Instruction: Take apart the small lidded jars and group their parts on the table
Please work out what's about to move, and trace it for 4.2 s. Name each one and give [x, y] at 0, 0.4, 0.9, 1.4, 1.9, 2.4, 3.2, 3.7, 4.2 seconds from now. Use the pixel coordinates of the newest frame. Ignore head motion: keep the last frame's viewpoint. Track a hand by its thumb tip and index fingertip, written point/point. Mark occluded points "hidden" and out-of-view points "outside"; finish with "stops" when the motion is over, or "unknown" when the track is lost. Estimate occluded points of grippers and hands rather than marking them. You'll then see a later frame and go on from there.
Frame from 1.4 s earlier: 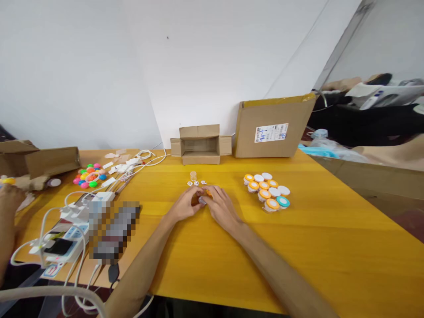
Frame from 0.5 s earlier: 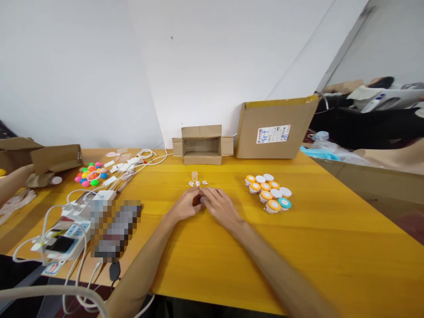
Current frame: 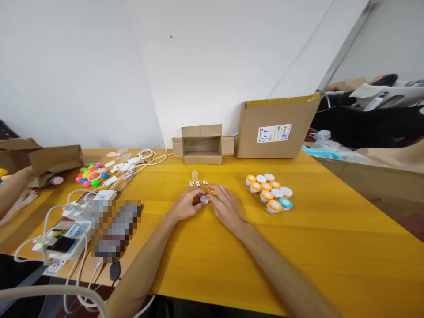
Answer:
right hand: [213, 198]/[202, 199] [211, 197]/[203, 200] [210, 197]/[204, 200] [211, 196]/[204, 201] [212, 193]/[206, 197] [211, 195]/[206, 198] [206, 198]/[199, 199] stops

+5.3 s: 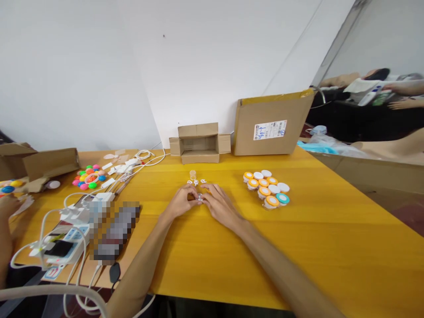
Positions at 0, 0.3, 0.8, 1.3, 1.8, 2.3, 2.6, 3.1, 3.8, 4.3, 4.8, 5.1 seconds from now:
left hand: [203, 201]/[198, 202] [202, 201]/[199, 202] [202, 200]/[198, 201] [202, 201]/[198, 201] [200, 202]/[199, 202] [200, 201]/[198, 201] [200, 201]/[198, 201] [201, 200]/[198, 201] [200, 199]/[197, 201] [194, 191]/[194, 195] stops

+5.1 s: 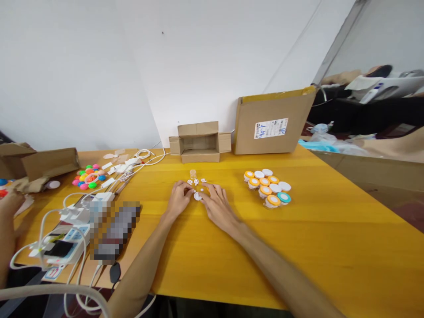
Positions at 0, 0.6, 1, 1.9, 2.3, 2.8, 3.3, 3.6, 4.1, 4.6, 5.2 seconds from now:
white round jar base: [198, 196] [198, 195] [198, 195] [199, 194] [204, 194] [215, 195] [215, 198] [215, 198] [215, 198] hidden hidden
left hand: [191, 191]/[194, 193] [198, 199]/[199, 193] [198, 199]/[199, 194] [198, 197]/[200, 192] [204, 200]/[206, 193] [197, 196]/[199, 199] [202, 191]/[201, 196] [203, 192]/[203, 196] [200, 192]/[200, 196] [194, 196]/[197, 201] [191, 188]/[195, 191]
right hand: [206, 200]/[194, 198] [207, 198]/[197, 194] [207, 198]/[198, 194] [205, 196]/[198, 193] [206, 192]/[203, 192] [216, 191]/[211, 194] [203, 198]/[199, 194] [204, 197]/[202, 196] [205, 197]/[202, 197] [205, 200]/[200, 203] [205, 200]/[200, 201]

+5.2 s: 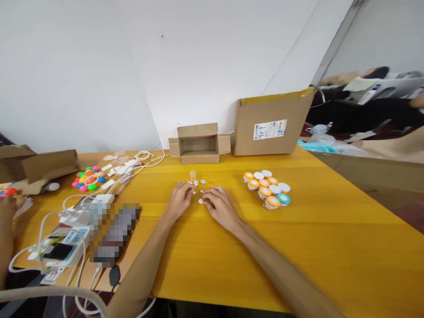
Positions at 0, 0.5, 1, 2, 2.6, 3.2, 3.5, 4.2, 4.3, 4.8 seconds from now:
left hand: [191, 190]/[195, 193] [200, 199]/[204, 198] [196, 194]/[199, 192] [185, 182]/[188, 181] [169, 176]/[174, 176] [167, 174]/[172, 175] [166, 174]/[172, 174] [192, 186]/[193, 183] [193, 187]/[194, 183] [183, 185]/[186, 181]
right hand: [204, 201]/[200, 203] [212, 195]/[205, 192] [209, 195]/[201, 190] [188, 204]/[196, 178] [175, 186]/[181, 170] [163, 179]/[163, 178] [161, 179]/[159, 172] [193, 183]/[188, 174] [197, 188]/[191, 179] [201, 195]/[193, 189]

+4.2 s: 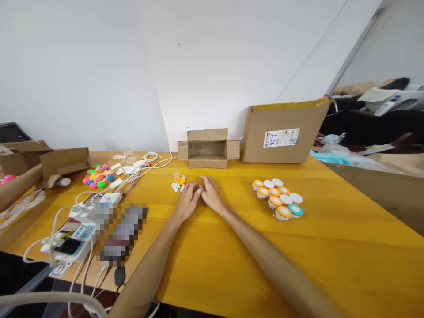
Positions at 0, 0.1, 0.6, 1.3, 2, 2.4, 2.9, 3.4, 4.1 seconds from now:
white round jar base: [182, 188] [182, 188] [182, 188] [182, 188] [185, 185] [192, 188] [190, 188] [193, 188] hidden
left hand: [199, 190]/[201, 186] [200, 191]/[202, 187] [190, 187]/[194, 184] [177, 183]/[177, 183] [186, 186]/[184, 186] [192, 189]/[190, 193] [183, 185]/[184, 185] [192, 192]/[196, 192] [184, 188]/[186, 188]
right hand: [200, 187]/[195, 177] [204, 192]/[199, 183] [208, 199]/[200, 193] [208, 199]/[201, 198] [208, 200]/[200, 197] [208, 199]/[200, 198] [208, 199]/[201, 198] [208, 200]/[201, 198] [249, 184]/[247, 182]

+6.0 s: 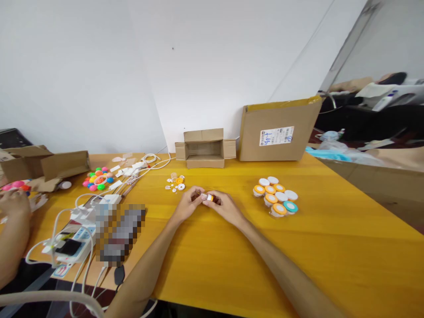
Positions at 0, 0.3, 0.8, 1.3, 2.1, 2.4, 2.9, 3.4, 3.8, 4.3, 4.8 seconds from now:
left hand: [207, 196]/[205, 194] [207, 196]/[206, 194] [208, 197]/[206, 198] [209, 199]/[206, 199] [211, 204]/[208, 199] [209, 205]/[208, 203] [210, 207]/[209, 202] [211, 203]/[207, 196] [209, 200]/[208, 196] [208, 196]/[209, 195] [208, 196]/[209, 196]
right hand: [203, 201]/[202, 199] [204, 203]/[202, 199] [203, 204]/[202, 201] [204, 203]/[204, 198] [204, 210]/[202, 195] [205, 208]/[204, 196] [205, 199]/[208, 200] [206, 194]/[209, 198] [207, 196]/[206, 194] [207, 195]/[206, 196] [207, 196]/[206, 191]

